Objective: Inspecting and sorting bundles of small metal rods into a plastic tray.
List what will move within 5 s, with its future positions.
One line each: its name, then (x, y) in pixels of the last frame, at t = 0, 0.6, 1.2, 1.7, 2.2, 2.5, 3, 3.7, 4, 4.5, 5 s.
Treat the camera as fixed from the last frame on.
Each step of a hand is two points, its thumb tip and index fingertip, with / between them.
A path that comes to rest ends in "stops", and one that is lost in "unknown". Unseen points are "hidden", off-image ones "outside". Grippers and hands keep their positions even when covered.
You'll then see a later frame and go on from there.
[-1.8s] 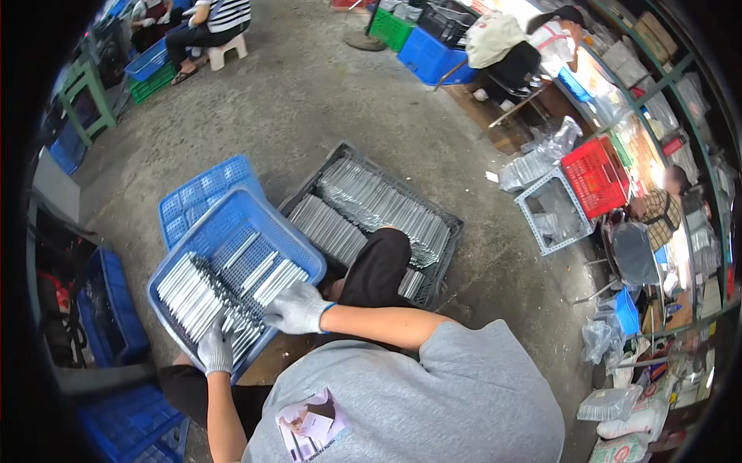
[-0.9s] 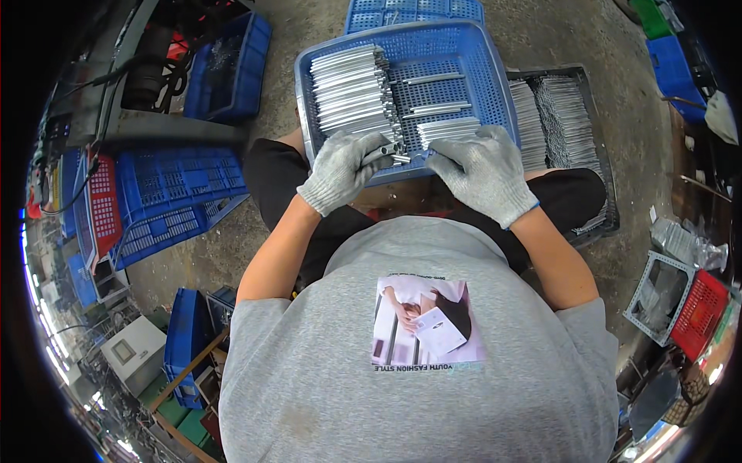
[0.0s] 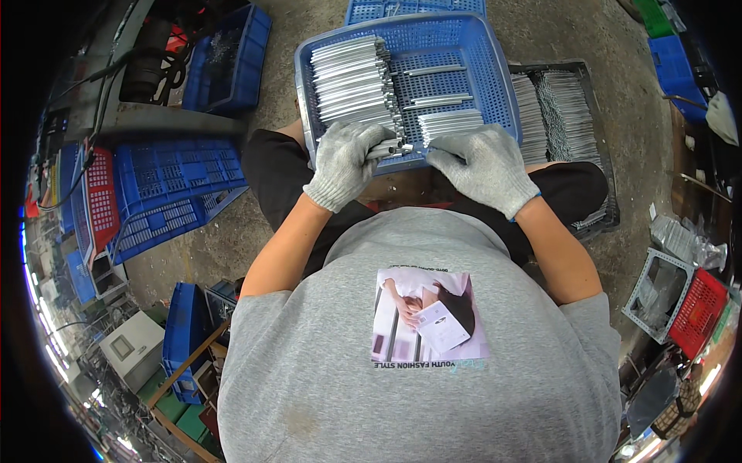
blue-handled deburring tool: (431, 149) (427, 139) (439, 147) (432, 151) (428, 153) (430, 147) (427, 147) (445, 129) (451, 143) (431, 157) (427, 158)
small bunch of metal tubes: (386, 148) (379, 139) (376, 125) (372, 142) (379, 151) (379, 153) (377, 155) (378, 129) (376, 128) (382, 147) (384, 150)
left hand: (376, 153)/(389, 137) (376, 143)/(383, 130) (369, 129)/(367, 122) (377, 151)/(376, 146) (371, 153)/(382, 143) (372, 158)/(383, 146) (373, 157)/(383, 146) (368, 132)/(369, 122) (376, 136)/(371, 128) (386, 157)/(376, 149) (387, 158)/(384, 147)
right hand: (437, 155)/(441, 151) (432, 146)/(437, 143) (443, 155)/(449, 151) (436, 156)/(441, 150) (434, 161)/(440, 161) (435, 152)/(439, 152) (429, 151)/(436, 151) (451, 134)/(456, 130) (456, 145)/(458, 150) (437, 162)/(441, 162) (436, 165)/(441, 167)

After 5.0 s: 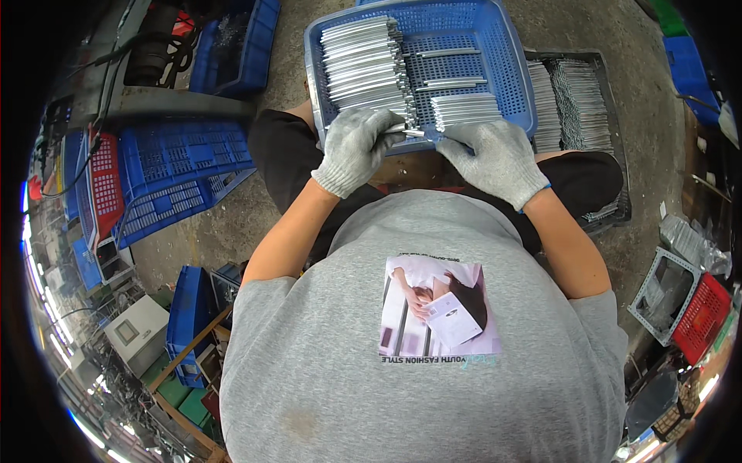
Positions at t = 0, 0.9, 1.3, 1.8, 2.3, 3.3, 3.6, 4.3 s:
blue-handled deburring tool: (441, 139) (441, 135) (441, 124) (449, 131) (443, 135) (441, 137) (442, 131) (457, 130)
small bunch of metal tubes: (395, 130) (392, 132) (387, 123) (380, 100) (391, 129) (394, 133) (394, 137) (379, 121)
left hand: (398, 137)/(396, 126) (395, 140)/(394, 130) (390, 126)/(386, 117) (380, 107)/(374, 99) (395, 132)/(394, 123) (407, 142)/(400, 130) (406, 143)/(401, 130) (386, 126)/(384, 117)
right hand: (449, 146)/(454, 149) (445, 140)/(450, 140) (443, 131)/(449, 134) (454, 136)/(462, 138) (448, 139)/(455, 140) (445, 141)/(454, 150) (445, 134)/(453, 146) (462, 135)/(466, 134)

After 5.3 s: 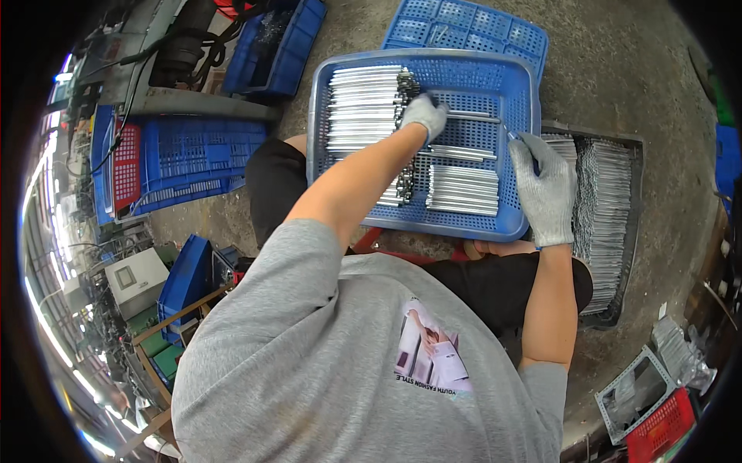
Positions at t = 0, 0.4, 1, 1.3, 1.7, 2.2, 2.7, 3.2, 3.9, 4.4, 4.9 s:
blue-handled deburring tool: (511, 137) (510, 127) (515, 120) (512, 121) (491, 183) (431, 213) (378, 238) (371, 232) (371, 238) stops
large bundle of metal tubes: hidden hidden (472, 173) (465, 162) (441, 140) (381, 192) (340, 186) (308, 197) (320, 213) (319, 219) (322, 219)
left hand: (441, 107)/(430, 103) (474, 125)/(457, 114) (460, 187)/(461, 162) (456, 175)/(459, 157) (460, 139)/(467, 134) (396, 200)/(418, 182) (358, 216)/(367, 202) (316, 214)/(324, 204) (320, 222)/(325, 209) (319, 227)/(324, 215) (325, 228)/(330, 215)
right hand: (511, 146)/(515, 140) (511, 140)/(520, 130) (511, 134)/(517, 128) (518, 129)/(516, 130) (489, 190)/(490, 181) (385, 234)/(400, 229) (388, 231)/(403, 225) (375, 244)/(387, 232) (377, 249)/(386, 246) (378, 253)/(387, 254) (376, 251)/(388, 252)

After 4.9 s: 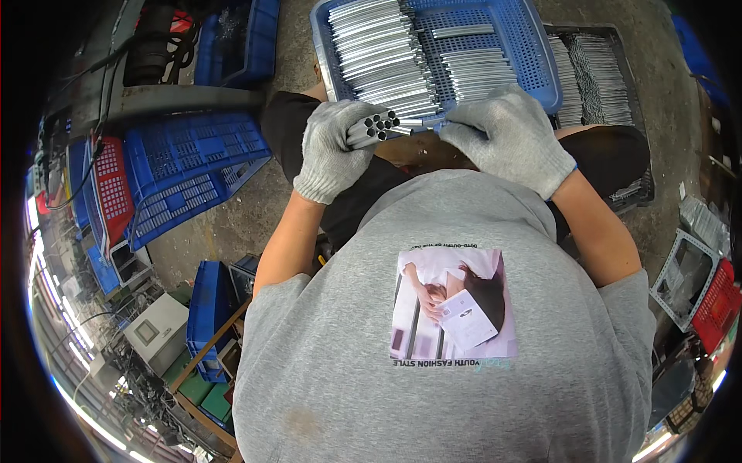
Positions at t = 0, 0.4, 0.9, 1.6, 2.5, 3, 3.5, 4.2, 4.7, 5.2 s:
blue-handled deburring tool: (443, 124) (463, 104) (466, 121) (465, 141) (465, 136) (465, 133) (476, 128) (471, 137) (468, 147) (468, 150)
large bundle of metal tubes: (373, 127) (395, 96) (401, 101) (399, 135) (400, 151) (398, 144) (412, 97) (388, 120) (399, 142) (399, 155)
left hand: (376, 139)/(382, 118) (390, 108)/(390, 96) (394, 114)/(394, 104) (403, 147)/(405, 133) (402, 155)/(412, 135) (408, 143)/(413, 127) (405, 106)/(399, 93) (402, 139)/(402, 122) (400, 150)/(414, 134) (402, 156)/(418, 141)
right hand: (452, 132)/(461, 135) (468, 111)/(474, 115) (474, 129)/(478, 133) (475, 147)/(479, 146) (474, 144)/(475, 141) (471, 145)/(471, 140) (483, 135)/(484, 137) (477, 145)/(480, 140) (480, 152)/(485, 150) (479, 154)/(482, 153)

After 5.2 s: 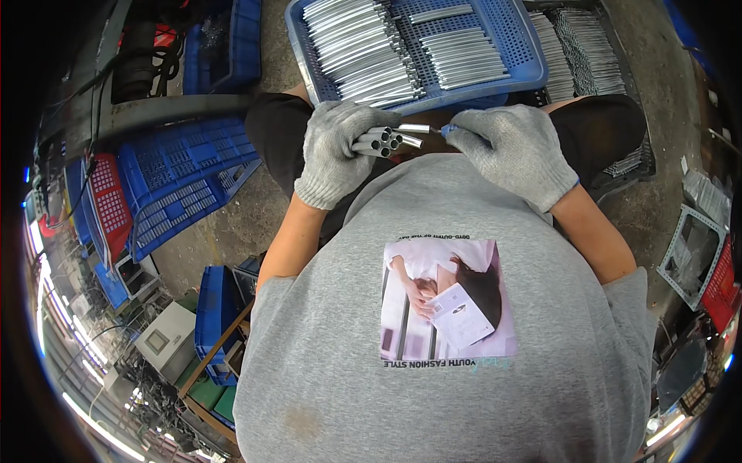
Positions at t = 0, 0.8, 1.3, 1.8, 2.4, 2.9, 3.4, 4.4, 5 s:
blue-handled deburring tool: (448, 130) (448, 131) (454, 118) (454, 115) (452, 120) (452, 125) (448, 133) (452, 107) (456, 112)
large bundle of metal tubes: (377, 142) (374, 144) (380, 89) (376, 99) (382, 119) (391, 132) (375, 130) (375, 98) (378, 86)
left hand: (381, 143)/(395, 126) (383, 146)/(394, 126) (375, 99)/(374, 90) (375, 112)/(380, 96) (378, 133)/(386, 121) (385, 135)/(393, 118) (382, 142)/(388, 123) (374, 108)/(378, 91) (373, 97)/(374, 87)
right hand: (459, 133)/(464, 132) (454, 136)/(457, 137) (461, 119)/(467, 129) (462, 124)/(468, 125) (460, 128)/(464, 128) (460, 127)/(465, 127) (459, 135)/(462, 133) (459, 115)/(461, 114) (463, 119)/(468, 123)

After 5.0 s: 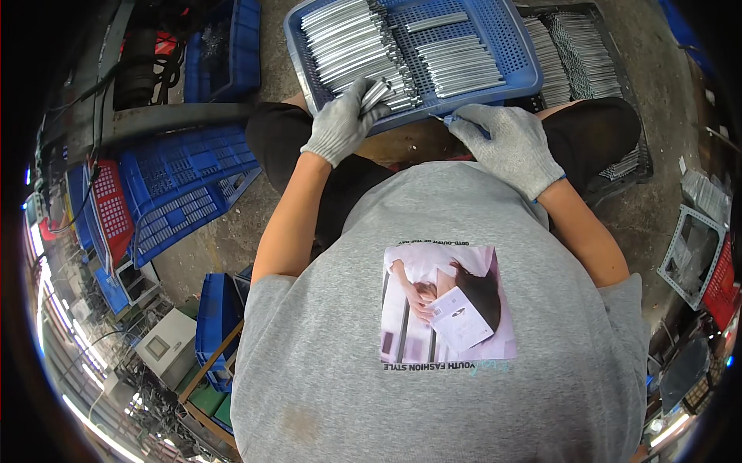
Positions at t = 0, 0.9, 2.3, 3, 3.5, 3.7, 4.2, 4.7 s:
blue-handled deburring tool: (451, 119) (445, 135) (444, 119) (447, 116) (438, 124) stops
large bundle of metal tubes: (374, 95) (382, 131) (376, 121) (374, 107) (388, 124) (389, 124) (388, 130) (388, 133)
left hand: (370, 106)/(370, 96) (386, 141)/(398, 124) (390, 128)/(393, 110) (366, 118)/(376, 108) (370, 141)/(392, 126) (377, 140)/(393, 125) (396, 133)/(398, 121) (394, 137)/(401, 123)

